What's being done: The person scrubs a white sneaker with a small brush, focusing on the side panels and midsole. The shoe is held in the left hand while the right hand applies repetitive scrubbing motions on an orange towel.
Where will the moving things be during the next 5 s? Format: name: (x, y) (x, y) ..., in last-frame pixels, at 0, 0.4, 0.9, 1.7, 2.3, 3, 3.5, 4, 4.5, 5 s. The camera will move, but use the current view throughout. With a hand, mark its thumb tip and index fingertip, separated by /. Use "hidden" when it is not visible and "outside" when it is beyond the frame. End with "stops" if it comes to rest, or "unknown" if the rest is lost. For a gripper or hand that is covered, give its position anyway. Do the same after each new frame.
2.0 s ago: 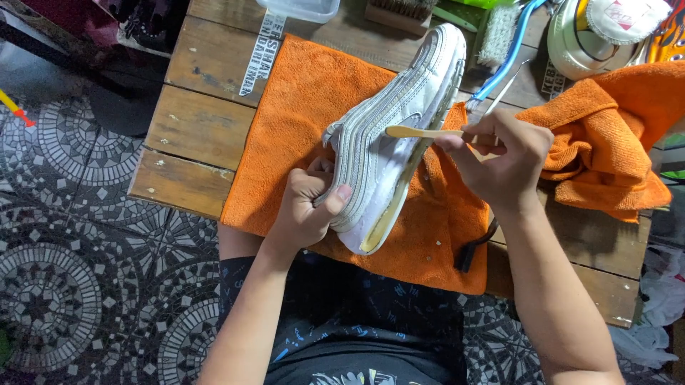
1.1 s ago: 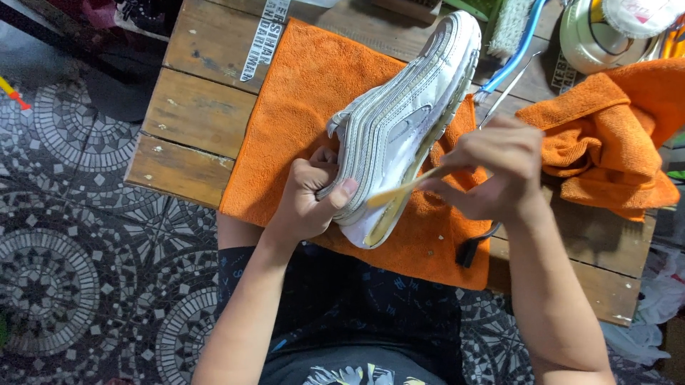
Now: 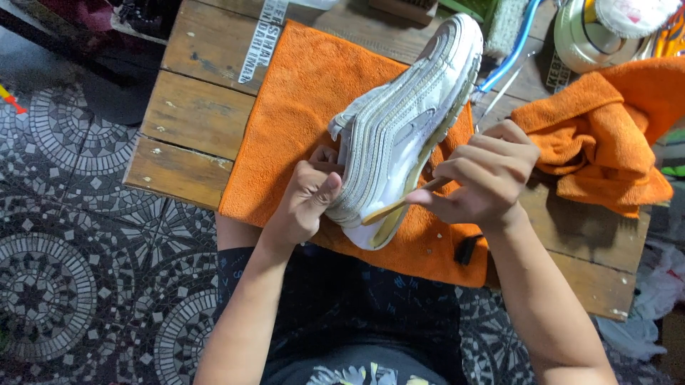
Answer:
wooden toothbrush: (412, 199) (420, 175) (408, 192) (410, 177) (398, 195) (414, 157) (414, 166) (406, 185) (408, 186) (411, 173)
left hand: (340, 180)/(311, 198) (338, 181)/(309, 202) (340, 179)/(313, 200) (345, 181)/(320, 208) (343, 172)/(313, 200) (338, 181)/(312, 201) (343, 180)/(321, 210) (340, 179)/(320, 211) (340, 177)/(326, 213) (336, 178)/(310, 201)
right hand: (405, 200)/(445, 184) (430, 162)/(466, 163) (426, 160)/(439, 174) (436, 142)/(444, 154) (409, 170)/(421, 176) (437, 119)/(456, 150) (441, 129)/(452, 151) (422, 159)/(434, 169) (423, 163)/(439, 173) (434, 140)/(451, 171)

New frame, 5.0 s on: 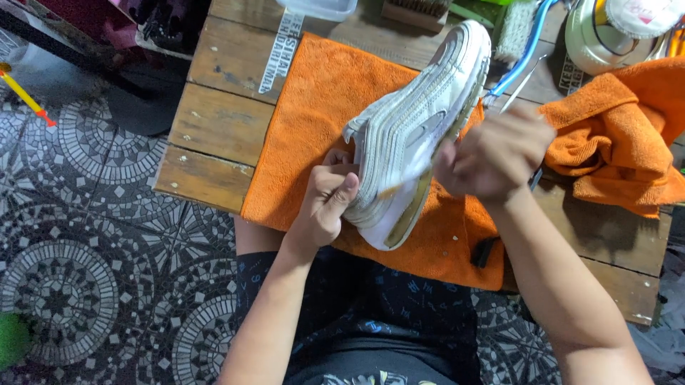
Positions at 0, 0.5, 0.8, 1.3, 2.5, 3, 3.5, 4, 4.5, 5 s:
wooden toothbrush: (427, 174) (426, 159) (418, 177) (431, 153) (446, 130) (426, 144) (460, 116) (512, 83) (520, 66) (514, 64)
left hand: (355, 180)/(329, 203) (356, 186)/(331, 208) (372, 199)/(335, 210) (380, 213)/(341, 208) (383, 214)/(339, 207) (376, 215)/(351, 211) (384, 213)/(341, 206) (383, 214)/(339, 206) stops
right hand: (449, 141)/(466, 172) (451, 129)/(471, 151) (443, 146)/(467, 170) (453, 121)/(469, 148) (465, 105)/(482, 131) (436, 121)/(460, 140) (485, 94)/(500, 120) (540, 54)/(542, 89) (545, 37)/(543, 74) (541, 44)/(546, 78)

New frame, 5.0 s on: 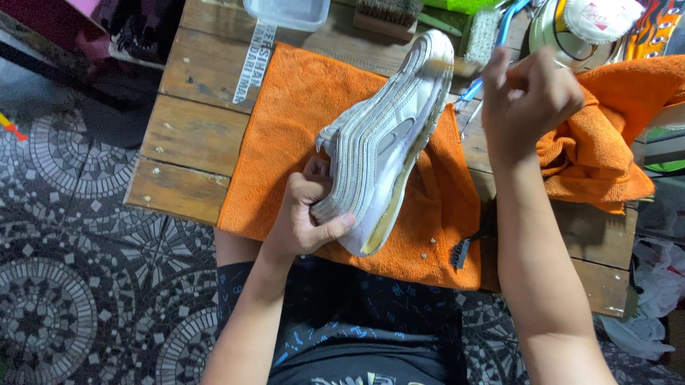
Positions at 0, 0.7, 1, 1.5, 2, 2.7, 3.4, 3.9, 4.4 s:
wooden toothbrush: (478, 71) (446, 124) (447, 124) (401, 170) (418, 134) (398, 156) (424, 127) (410, 152) (410, 160)
left hand: (355, 219)/(310, 216) (346, 222)/(323, 198) (349, 221)/(320, 212) (343, 217)/(316, 217) (341, 215)/(314, 214) (346, 219)/(312, 210) (344, 220)/(320, 199) (346, 219)/(312, 216) (346, 218)/(309, 210)
right hand: (501, 52)/(509, 84) (470, 96)/(484, 124) (465, 105)/(481, 123) (403, 145)/(429, 160) (426, 106)/(450, 130) (415, 140)/(437, 155) (443, 111)/(462, 134) (429, 137)/(447, 152) (421, 136)/(444, 153)

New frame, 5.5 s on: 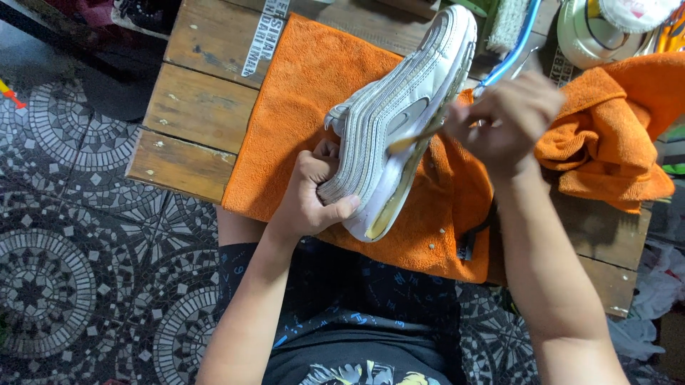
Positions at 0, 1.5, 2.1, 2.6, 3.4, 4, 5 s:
wooden toothbrush: (438, 130) (443, 113) (434, 129) (471, 97) (465, 101) (435, 132) (441, 111)
left hand: (361, 202)/(320, 195) (361, 204)/(324, 191) (357, 199)/(330, 198) (362, 202)/(334, 194) (359, 200)/(332, 197) (355, 202)/(326, 200) (357, 201)/(327, 183)
right hand: (457, 111)/(475, 126) (467, 97)/(481, 120) (447, 101)/(470, 123) (490, 72)/(506, 99) (481, 75)/(501, 99) (444, 102)/(470, 126) (459, 97)/(476, 117)

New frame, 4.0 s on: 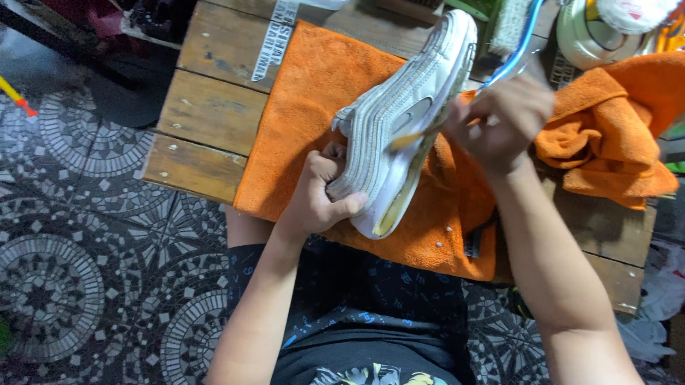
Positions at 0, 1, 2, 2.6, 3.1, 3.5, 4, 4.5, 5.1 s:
wooden toothbrush: (440, 128) (446, 108) (410, 163) (410, 148) (419, 139) (403, 178) (427, 129) (416, 155) (421, 148)
left hand: (363, 197)/(333, 196) (364, 197)/(334, 180) (365, 201)/(339, 189) (361, 203)/(343, 185) (358, 206)/(340, 177) (360, 208)/(338, 187) (362, 209)/(333, 191) (366, 202)/(352, 161) (370, 203)/(352, 160)
right hand: (449, 99)/(474, 122) (464, 93)/(480, 113) (427, 135)/(452, 151) (428, 114)/(444, 137) (432, 108)/(453, 130) (417, 144)/(440, 167) (441, 100)/(472, 127) (422, 123)/(452, 143) (425, 118)/(455, 137)

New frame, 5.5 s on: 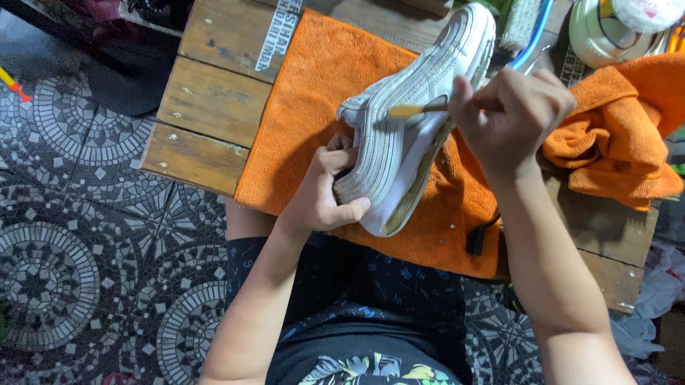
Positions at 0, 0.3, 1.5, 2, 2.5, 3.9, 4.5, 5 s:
white sneaker: (411, 118) (413, 113) (410, 115) (412, 115) (412, 117) (401, 112) (397, 121) (402, 125)
wooden toothbrush: (444, 107) (438, 116) (414, 168) (438, 123) (422, 146) outside outside outside
left hand: (370, 206)/(359, 179) (367, 205)/(363, 157) (367, 206)/(353, 184) (370, 205)/(355, 181) (379, 196)/(370, 153) (358, 189)/(355, 182) (363, 195)/(353, 180) (389, 206)/(359, 189)
right hand: (453, 99)/(476, 122) (462, 93)/(476, 121) (433, 137)/(447, 155) (455, 101)/(474, 119) (439, 117)/(460, 135) outside outside outside

